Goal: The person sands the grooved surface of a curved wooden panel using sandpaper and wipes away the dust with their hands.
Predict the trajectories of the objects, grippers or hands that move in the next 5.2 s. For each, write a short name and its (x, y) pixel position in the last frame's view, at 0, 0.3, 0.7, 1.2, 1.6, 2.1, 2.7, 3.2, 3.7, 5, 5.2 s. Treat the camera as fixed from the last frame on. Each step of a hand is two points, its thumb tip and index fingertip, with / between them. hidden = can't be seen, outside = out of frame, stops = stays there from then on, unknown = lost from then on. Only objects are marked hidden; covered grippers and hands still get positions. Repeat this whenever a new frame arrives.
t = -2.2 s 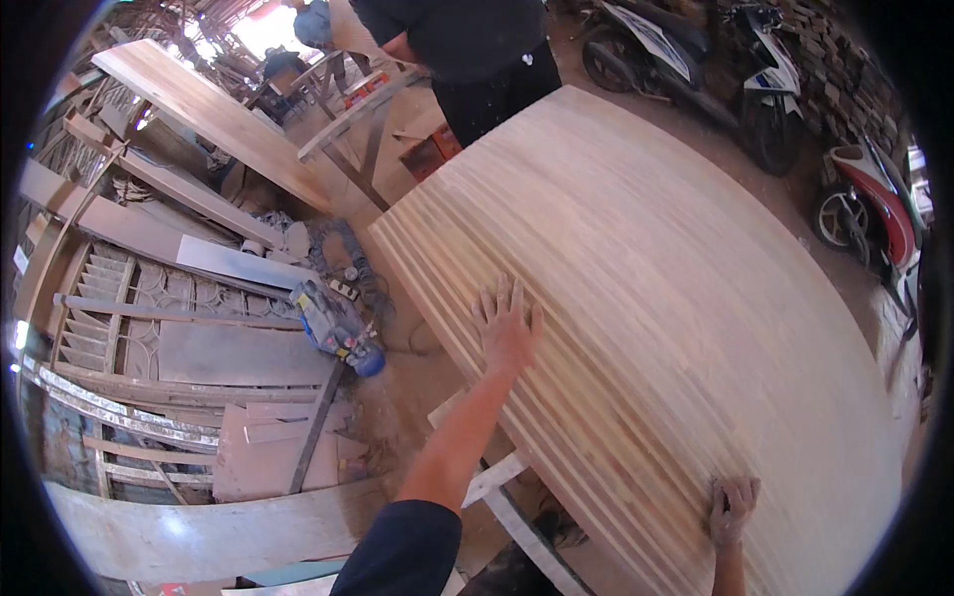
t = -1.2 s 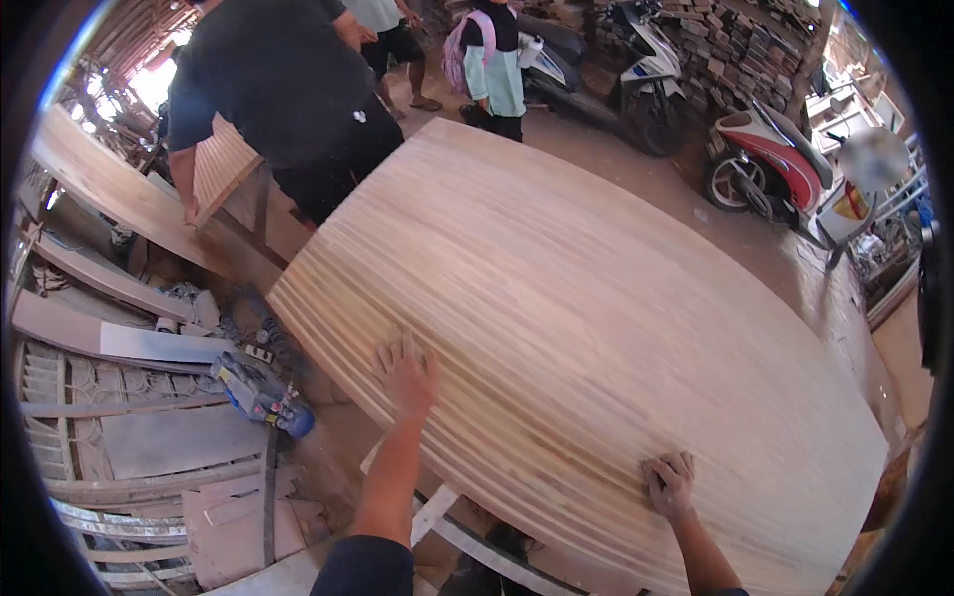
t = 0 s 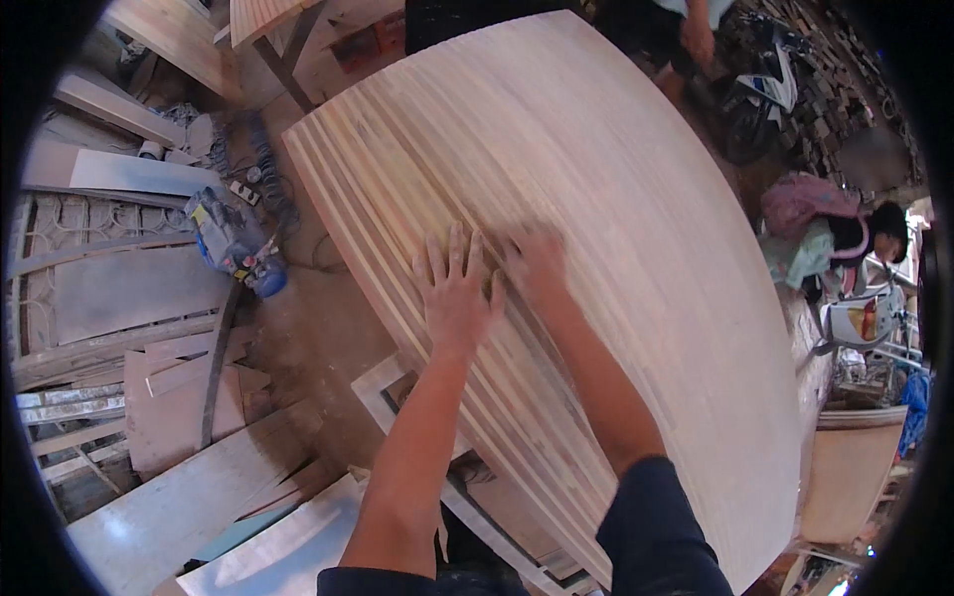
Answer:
small folded piece of sandpaper: (514, 249) (612, 412) (435, 147) (584, 367) hidden hidden hidden (433, 142) (412, 118) (414, 120) (390, 91)
left hand: (494, 274)/(474, 231) (496, 273)/(473, 231) (493, 278)/(472, 234) (483, 293)/(479, 248) (374, 171)/(367, 142) (346, 161)/(334, 137) (351, 168)/(350, 141) (368, 165)/(372, 130) (343, 95)/(341, 91) (347, 93)/(336, 101) (345, 94)/(333, 102)
right hand: (506, 250)/(505, 237) (605, 394)/(603, 390) (434, 150)/(435, 142) (574, 351)/(571, 342) (438, 167)/(441, 157) (534, 367)/(530, 336) (513, 337)/(513, 303) (426, 143)/(423, 133) (405, 118)/(399, 105) (405, 114)/(404, 109) (391, 96)/(388, 89)

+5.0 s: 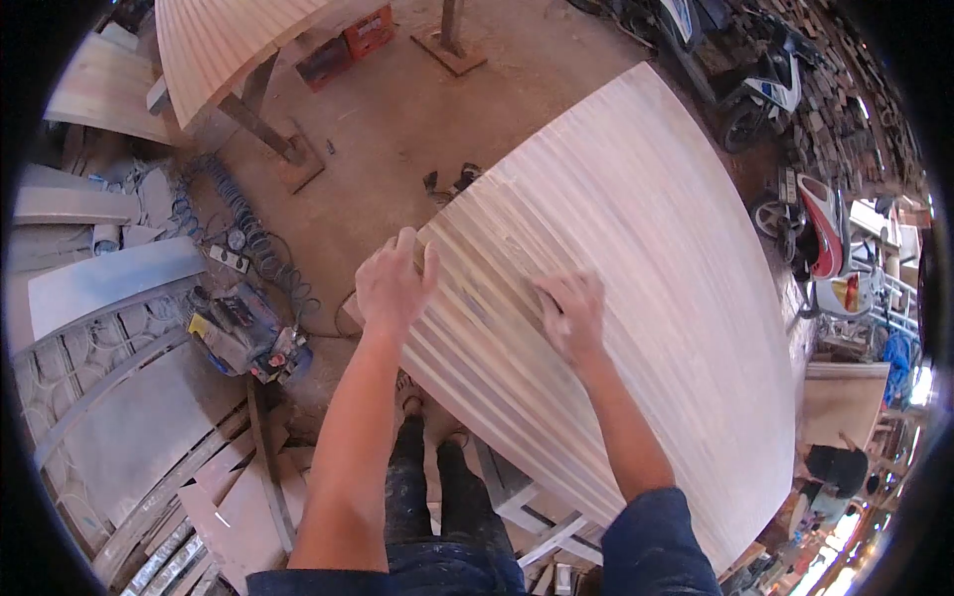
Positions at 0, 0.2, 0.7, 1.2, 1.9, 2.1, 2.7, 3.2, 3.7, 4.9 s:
small folded piece of sandpaper: (547, 297) (504, 247) (532, 287) (504, 254) (521, 256) (512, 250) (520, 263) (510, 252) (527, 270) (519, 268)
right hand: (530, 282)/(526, 274) (506, 255)/(500, 243) (521, 270)/(513, 259) (507, 255)/(496, 242) (517, 259)/(515, 248) (514, 255)/(512, 245) (518, 261)/(516, 251) (513, 257)/(511, 246) stops

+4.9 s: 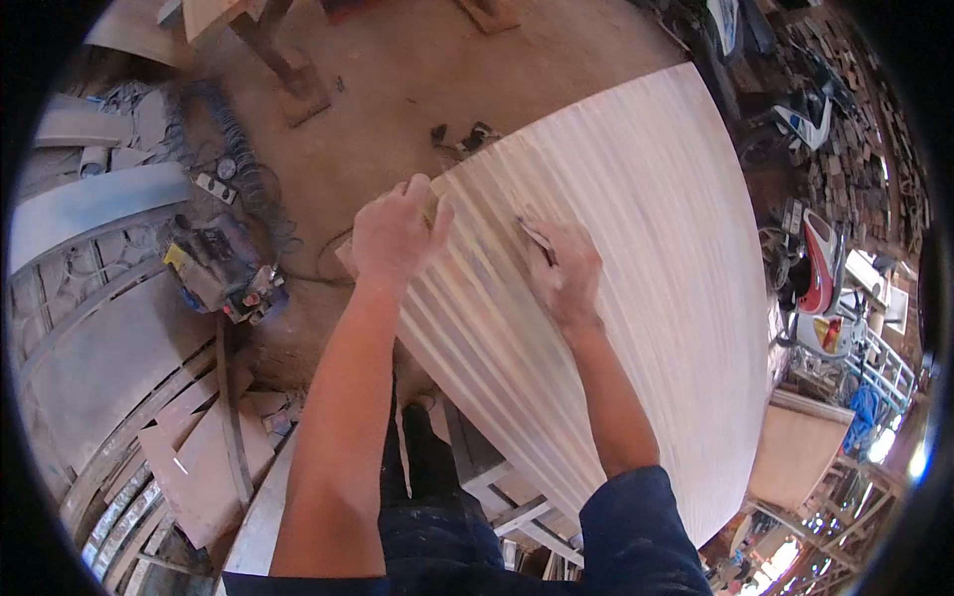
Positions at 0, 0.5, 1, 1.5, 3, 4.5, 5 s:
small folded piece of sandpaper: (538, 240) (531, 225) (521, 208) (541, 249) (538, 241) (493, 163) (488, 162)
right hand: (530, 234)/(529, 221) (528, 230)/(527, 214) (524, 223)/(522, 205) (541, 251)/(537, 234) (530, 244)/(524, 213) (491, 177)/(486, 157) (490, 183)/(487, 163)

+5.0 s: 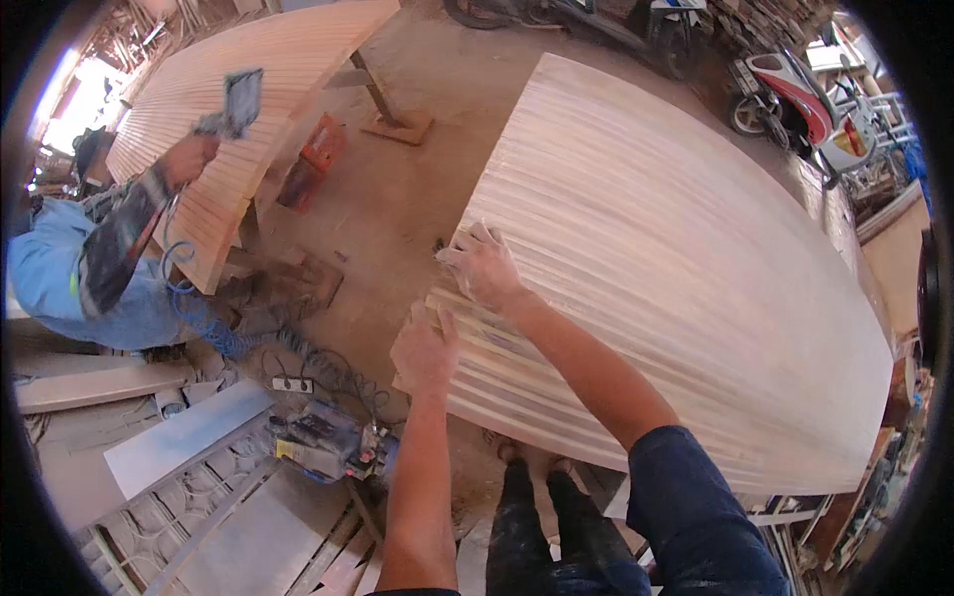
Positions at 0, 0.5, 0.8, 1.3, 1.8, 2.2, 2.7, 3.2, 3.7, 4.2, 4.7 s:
small folded piece of sandpaper: (452, 262) (469, 273) (553, 304) (578, 313) (499, 283) (739, 412) (723, 437) (724, 435) (451, 301) (474, 275) (531, 303)
left hand: (445, 308)/(424, 314) (443, 310)/(426, 318) (442, 309)/(425, 316) (445, 308)/(424, 310) (446, 311)/(420, 306) (511, 331)/(502, 294) (494, 290)/(464, 266) (653, 395)/(645, 355) (470, 308)/(474, 300) (479, 294)/(498, 282) (528, 316)/(547, 306)
right hand: (463, 275)/(452, 263) (475, 279)/(457, 266) (541, 309)/(528, 293) (558, 312)/(552, 303) (501, 293)/(493, 279) (730, 406)/(729, 398) (723, 428)/(725, 423) (721, 426)/(723, 416) (545, 438)/(568, 408) (679, 425)/(697, 415) (678, 424)/(696, 413)

